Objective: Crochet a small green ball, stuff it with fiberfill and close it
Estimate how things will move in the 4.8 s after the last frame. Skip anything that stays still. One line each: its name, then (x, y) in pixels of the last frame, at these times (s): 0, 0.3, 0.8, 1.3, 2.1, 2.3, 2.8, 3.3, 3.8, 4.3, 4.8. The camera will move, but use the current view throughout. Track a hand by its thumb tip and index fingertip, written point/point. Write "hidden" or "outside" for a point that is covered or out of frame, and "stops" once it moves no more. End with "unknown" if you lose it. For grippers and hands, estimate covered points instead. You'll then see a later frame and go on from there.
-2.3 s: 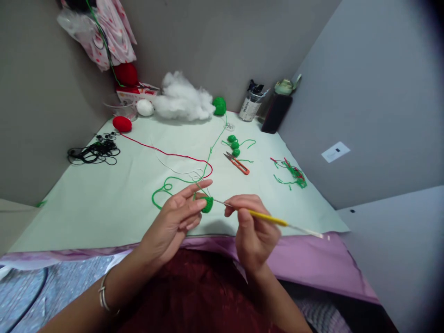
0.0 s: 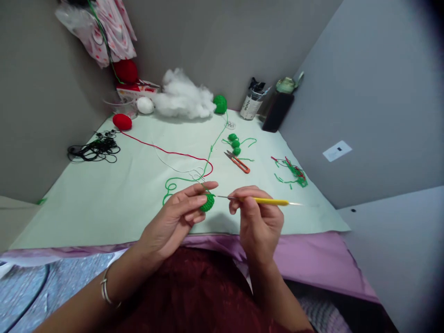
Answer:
yellow-handled crochet hook: (264, 201) (256, 197) (251, 224) (253, 210) (253, 195) (258, 203) (261, 204) (262, 210) (253, 194) (255, 215) (263, 213)
right hand: (239, 198)/(229, 197) (236, 194)/(225, 196) (223, 214)/(212, 206) (230, 202)/(219, 202) (240, 195)/(229, 197) (236, 201)/(225, 201) (239, 201)/(228, 201) (234, 204)/(226, 200) (240, 193)/(230, 197) (230, 209)/(218, 207) (237, 206)/(226, 203)

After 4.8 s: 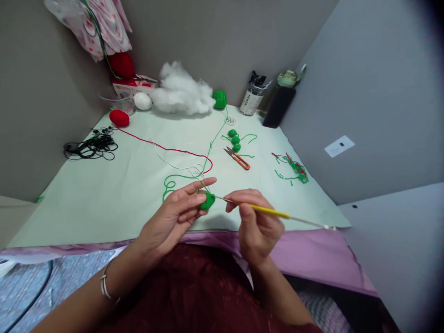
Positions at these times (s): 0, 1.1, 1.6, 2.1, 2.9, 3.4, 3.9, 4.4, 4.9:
yellow-handled crochet hook: (264, 209) (250, 191) (256, 194) (225, 242) (258, 193) (245, 214) (241, 220) (251, 191) (258, 194)
small green crochet piece in progress: (207, 201) (213, 204) (211, 204) (211, 203) (209, 207) (211, 202) (212, 207) (215, 206) (211, 205)
left hand: (212, 195)/(217, 181) (212, 200)/(216, 186) (213, 202)/(215, 188) (215, 201)/(215, 181) (218, 205)/(222, 186) (216, 196)/(215, 178) (215, 193)/(216, 177) (218, 202)/(221, 184) (213, 201)/(217, 185)
right hand: (237, 202)/(226, 200) (236, 189)/(226, 192) (238, 194)/(227, 197) (215, 214)/(205, 206) (245, 191)/(234, 196) (221, 203)/(212, 198) (225, 201)/(216, 195) (236, 189)/(227, 192) (241, 194)/(229, 197)

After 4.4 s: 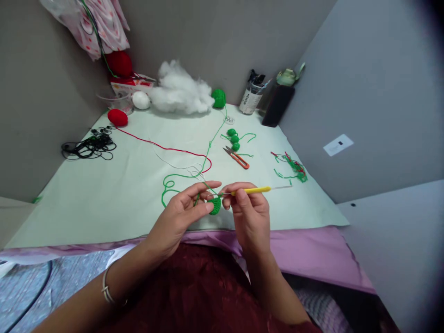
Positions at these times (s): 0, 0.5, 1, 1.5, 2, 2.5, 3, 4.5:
yellow-handled crochet hook: (250, 191) (258, 193) (260, 213) (262, 196) (258, 192) (264, 197) (261, 201) (252, 200)
left hand: (217, 202)/(221, 184) (212, 200)/(216, 185) (212, 200)/(215, 185) (212, 197)/(216, 182) (217, 199)/(218, 194) (218, 201)/(218, 183) (218, 200)/(217, 181) (221, 204)/(212, 171)
right hand: (236, 189)/(227, 192) (240, 193)/(229, 197) (231, 208)/(220, 206) (245, 193)/(234, 195) (243, 189)/(234, 192) (246, 192)/(237, 192) (240, 197)/(228, 198) (233, 197)/(225, 197)

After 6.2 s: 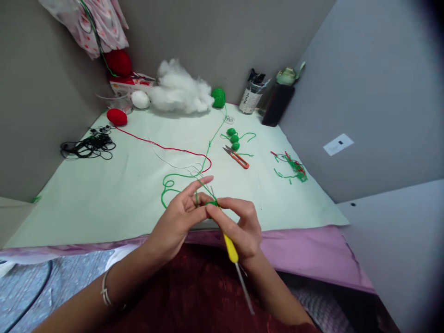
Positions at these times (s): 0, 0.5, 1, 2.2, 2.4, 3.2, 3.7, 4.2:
yellow-handled crochet hook: (228, 243) (250, 209) (252, 200) (262, 200) (255, 201) (256, 196) (253, 192) (256, 205)
left hand: (217, 204)/(214, 178) (219, 202)/(213, 175) (217, 198)/(219, 180) (217, 200)/(219, 180) (220, 202)/(221, 183) (214, 198)/(217, 182) (217, 206)/(219, 185) (213, 204)/(215, 190)
right hand: (218, 215)/(208, 209) (223, 204)/(214, 199) (233, 194)/(224, 195) (240, 198)/(228, 199) (232, 197)/(223, 197) (237, 195)/(229, 195) (241, 188)/(232, 194) (230, 204)/(219, 202)

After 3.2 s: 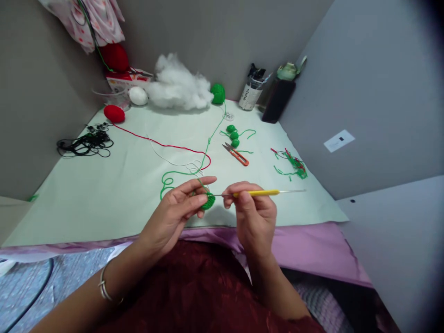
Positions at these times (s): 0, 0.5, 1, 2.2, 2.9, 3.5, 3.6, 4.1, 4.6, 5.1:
yellow-handled crochet hook: (256, 193) (253, 189) (256, 202) (252, 199) (258, 195) (260, 208) (254, 223) (255, 201) (248, 211) (257, 196)
small green crochet piece in progress: (208, 201) (213, 204) (208, 201) (215, 205) (218, 203) (210, 202) (209, 201) (216, 207) (216, 208) (215, 204)
left hand: (213, 195)/(216, 179) (217, 203)/(218, 182) (212, 201)/(215, 187) (220, 202)/(223, 177) (219, 201)/(221, 182) stops
right hand: (237, 192)/(228, 192) (241, 186)/(231, 191) (230, 201)/(218, 200) (234, 197)/(224, 198) (240, 192)/(231, 192) (237, 203)/(225, 200) (225, 213)/(215, 205) (236, 195)/(226, 196) (223, 202)/(216, 197) (241, 194)/(232, 193)

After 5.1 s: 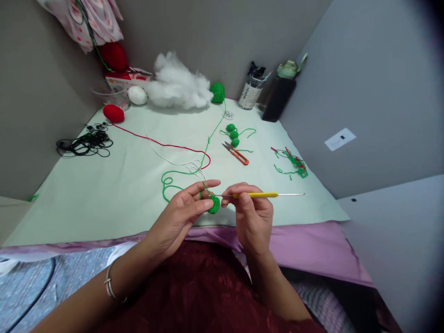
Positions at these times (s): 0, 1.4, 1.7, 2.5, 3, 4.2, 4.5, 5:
yellow-handled crochet hook: (256, 195) (260, 206) (259, 198) (244, 239) (254, 202) (261, 202) (228, 243) (251, 208)
left hand: (217, 199)/(219, 181) (221, 204)/(217, 176) (218, 199)/(215, 172) (219, 201)/(215, 175) (220, 201)/(213, 170) (215, 204)/(216, 182) (220, 207)/(216, 178) (219, 202)/(217, 177)
right hand: (240, 193)/(231, 192) (238, 199)/(228, 196) (244, 193)/(232, 195) (222, 213)/(213, 207) (232, 198)/(223, 199) (239, 199)/(228, 199) (218, 215)/(207, 209) (223, 203)/(214, 198)

